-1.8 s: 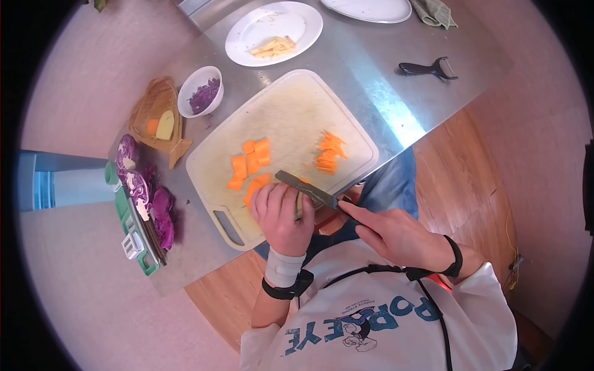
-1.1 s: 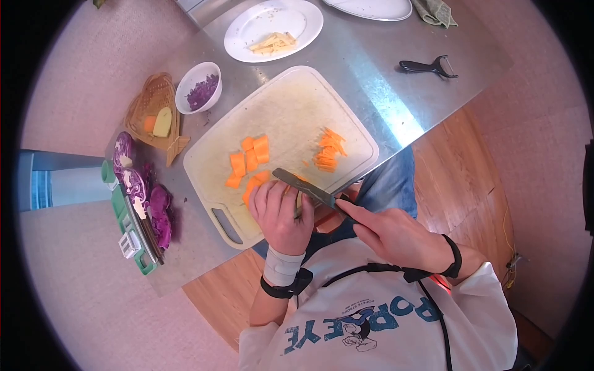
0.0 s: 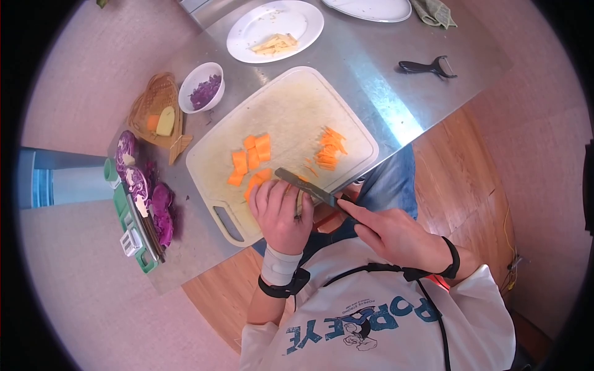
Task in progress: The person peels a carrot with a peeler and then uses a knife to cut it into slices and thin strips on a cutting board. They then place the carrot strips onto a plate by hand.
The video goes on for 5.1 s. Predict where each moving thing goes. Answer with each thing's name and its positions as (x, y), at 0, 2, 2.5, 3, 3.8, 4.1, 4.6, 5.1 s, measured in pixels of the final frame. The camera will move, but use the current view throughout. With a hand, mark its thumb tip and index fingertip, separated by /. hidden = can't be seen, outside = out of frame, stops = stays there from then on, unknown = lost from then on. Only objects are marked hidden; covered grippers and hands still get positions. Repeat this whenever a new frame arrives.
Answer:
right hand: (358, 229)/(344, 202) (357, 228)/(345, 203) (350, 227)/(331, 199) (356, 219)/(339, 190) (355, 229)/(338, 201) (356, 230)/(340, 203) (348, 223)/(333, 198) (358, 217)/(342, 190)

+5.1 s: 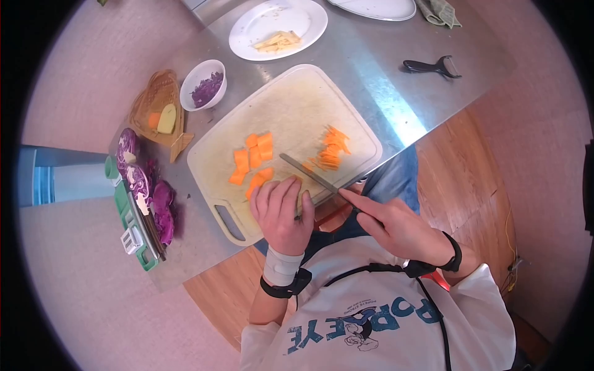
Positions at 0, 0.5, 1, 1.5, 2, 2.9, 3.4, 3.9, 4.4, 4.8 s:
black kitchen knife: (320, 180) (314, 192) (310, 189) (321, 178) (317, 190) (305, 190) (322, 181) (324, 186) stops
left hand: (303, 194)/(299, 181) (304, 195)/(297, 185) (303, 195)/(297, 185) (302, 195)/(299, 183) (304, 197)/(298, 185) (303, 199)/(296, 188) (295, 204)/(292, 194) (304, 195)/(300, 185) (309, 190)/(301, 179) (308, 190)/(302, 178)
right hand: (360, 218)/(345, 190) (359, 230)/(343, 204) (355, 227)/(339, 203) (360, 213)/(344, 187) (362, 227)/(344, 202) (347, 226)/(331, 198) (366, 216)/(348, 191) (369, 221)/(352, 196) (373, 222)/(354, 198) (375, 222)/(356, 197)

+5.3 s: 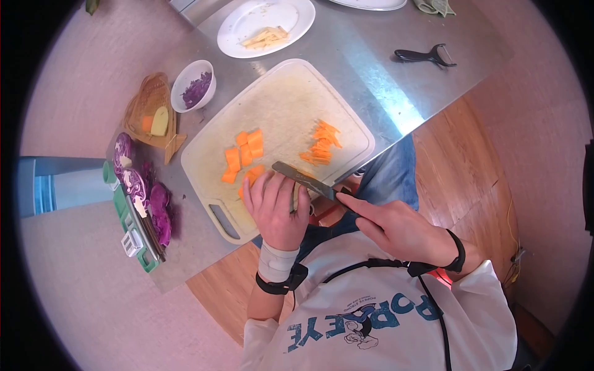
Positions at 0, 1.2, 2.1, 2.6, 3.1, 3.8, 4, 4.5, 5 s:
black kitchen knife: (314, 185) (308, 181) (300, 178) (311, 179) (310, 185) (308, 174) (311, 173) (308, 176) (306, 177)
right hand: (360, 222)/(344, 196) (353, 218)/(337, 191) (344, 214)/(330, 189) (356, 213)/(339, 186) (355, 222)/(339, 196) (349, 212)/(333, 184) (352, 207)/(337, 180) (349, 213)/(332, 182) (348, 215)/(331, 183)

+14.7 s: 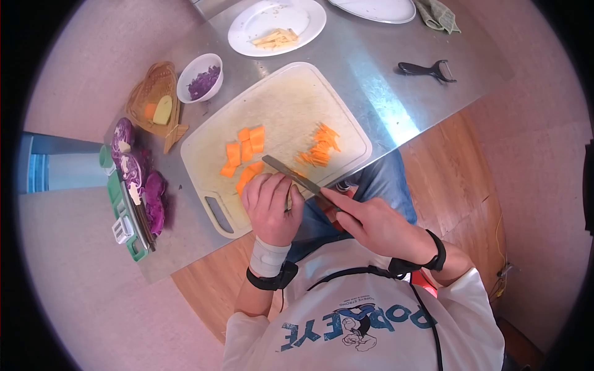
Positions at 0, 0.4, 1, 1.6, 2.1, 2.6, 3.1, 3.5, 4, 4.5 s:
black kitchen knife: (301, 180) (302, 186) (295, 182) (302, 184) (303, 187) (297, 184) (307, 176) (304, 176) (308, 170) (336, 165)
right hand: (339, 216)/(327, 190) (341, 222)/(328, 196) (331, 217)/(319, 191) (344, 216)/(328, 191) (340, 222)/(329, 196) (332, 218)/(322, 193) (339, 213)/(328, 187) (343, 218)/(329, 185) (346, 201)/(327, 179) (364, 175)/(347, 166)

